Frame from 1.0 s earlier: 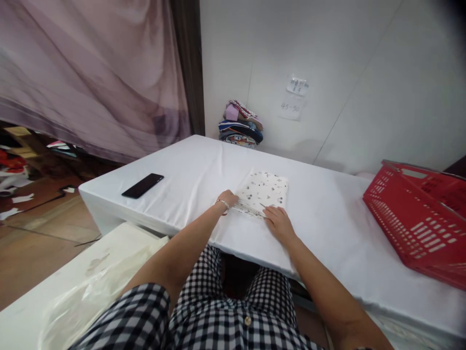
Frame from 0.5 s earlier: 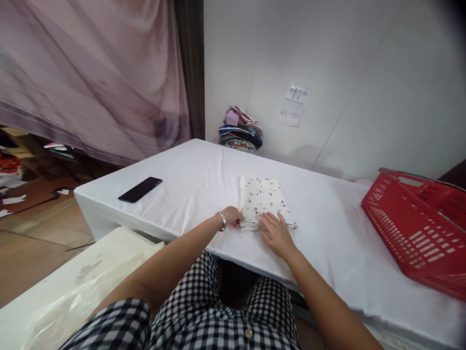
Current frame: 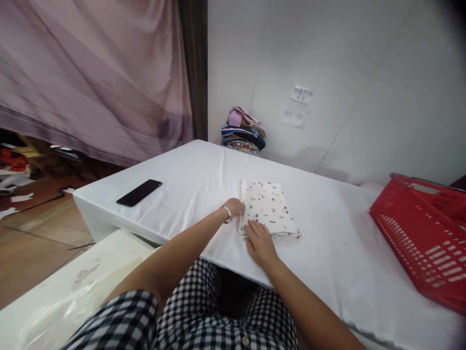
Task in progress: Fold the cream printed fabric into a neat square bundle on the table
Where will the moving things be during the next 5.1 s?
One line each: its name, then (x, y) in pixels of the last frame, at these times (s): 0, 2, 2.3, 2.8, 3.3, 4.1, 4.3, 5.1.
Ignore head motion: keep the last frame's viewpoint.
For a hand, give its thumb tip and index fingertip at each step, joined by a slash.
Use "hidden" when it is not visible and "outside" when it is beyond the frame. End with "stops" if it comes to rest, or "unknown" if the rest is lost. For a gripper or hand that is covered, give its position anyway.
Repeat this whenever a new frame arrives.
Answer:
cream printed fabric: (267, 208) (258, 204) (255, 206) (260, 200) (260, 199) (257, 199) (258, 198) (257, 202)
right hand: (249, 239)/(244, 227) (247, 238)/(250, 236) (246, 243)/(242, 236) (288, 231)/(279, 226) (283, 226)/(278, 224) (272, 203)/(281, 199) (272, 203)/(281, 199) (272, 194)/(281, 191)

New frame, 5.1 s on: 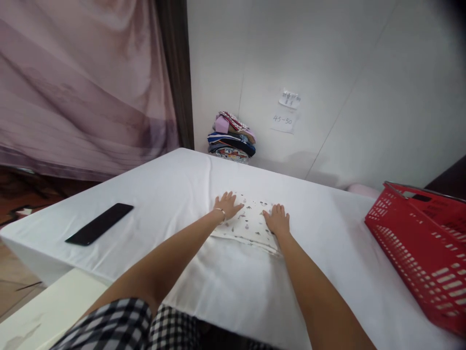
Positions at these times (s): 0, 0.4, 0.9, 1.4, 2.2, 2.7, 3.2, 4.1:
left hand: (242, 206)/(235, 198) (241, 204)/(236, 195) (241, 204)/(236, 195) (246, 214)/(242, 204) (247, 216)/(243, 206) (232, 240)/(231, 220) (226, 236)/(236, 223) (235, 246)/(238, 223)
right hand: (265, 211)/(275, 206) (265, 212)/(275, 206) (247, 213)/(255, 204) unknown

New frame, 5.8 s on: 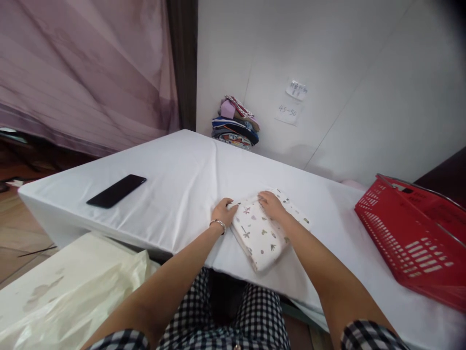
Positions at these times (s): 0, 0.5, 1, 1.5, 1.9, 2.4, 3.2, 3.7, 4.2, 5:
right hand: (261, 201)/(256, 195) (261, 199)/(258, 195) (261, 199)/(258, 197) (261, 198)/(259, 199) (258, 195)/(255, 195) (273, 194)/(274, 188) (276, 192)/(275, 191) (274, 189)/(273, 190) (265, 194)/(267, 188) unknown

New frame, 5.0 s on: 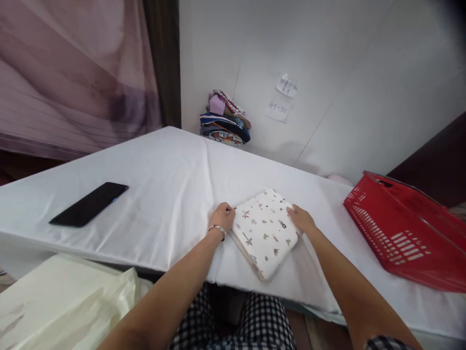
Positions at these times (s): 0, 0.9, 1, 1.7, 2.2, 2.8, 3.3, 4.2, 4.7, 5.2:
cream printed fabric: (267, 230) (264, 219) (265, 219) (265, 220) (264, 222) (266, 216) stops
left hand: (232, 210)/(232, 212) (231, 212)/(231, 214) (232, 212)/(231, 214) (232, 213)/(231, 215) (231, 214)/(231, 215) (231, 213)/(231, 214) (232, 211)/(232, 212) (229, 217)/(228, 219) (234, 232)/(248, 223) (237, 232)/(247, 222)

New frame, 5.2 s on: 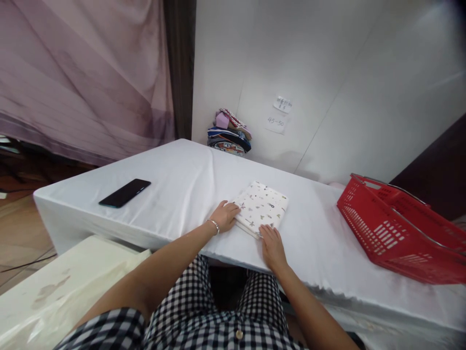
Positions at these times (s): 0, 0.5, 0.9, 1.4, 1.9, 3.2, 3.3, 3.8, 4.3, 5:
cream printed fabric: (260, 207) (260, 207) (260, 207) (262, 208) (262, 209) (257, 218) (256, 216) (252, 208) (246, 207) (243, 204)
left hand: (234, 219)/(243, 212) (235, 213)/(242, 213) (231, 215)/(240, 214) (246, 210)/(249, 205) (247, 210)/(244, 201) (239, 203)/(233, 204) (238, 200)/(233, 200) (231, 197)/(221, 188) (223, 192)/(219, 182) (222, 186)/(220, 183)
right hand: (265, 239)/(258, 229) (268, 241)/(257, 228) (268, 243)/(256, 229) (267, 243)/(255, 230) (263, 240)/(255, 230) (268, 192)/(271, 197) (270, 193)/(273, 198) (276, 202)/(278, 207) (271, 221)/(270, 218) (276, 202)/(272, 203)

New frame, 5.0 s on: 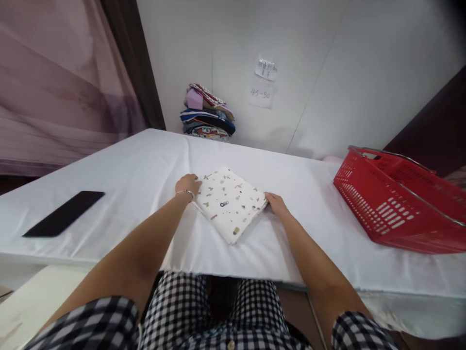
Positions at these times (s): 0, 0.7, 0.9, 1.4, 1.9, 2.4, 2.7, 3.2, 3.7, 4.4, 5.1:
left hand: (200, 183)/(198, 180) (245, 231)/(244, 224) stops
right hand: (266, 193)/(262, 195) (273, 198)/(270, 199) (266, 201)/(267, 203) (269, 200)/(268, 203) (268, 201)/(267, 203) (267, 200)/(268, 205) (268, 198)/(269, 203) (268, 196)/(267, 199) (266, 200)/(267, 205) (267, 200)/(269, 206) (267, 195)/(267, 198)

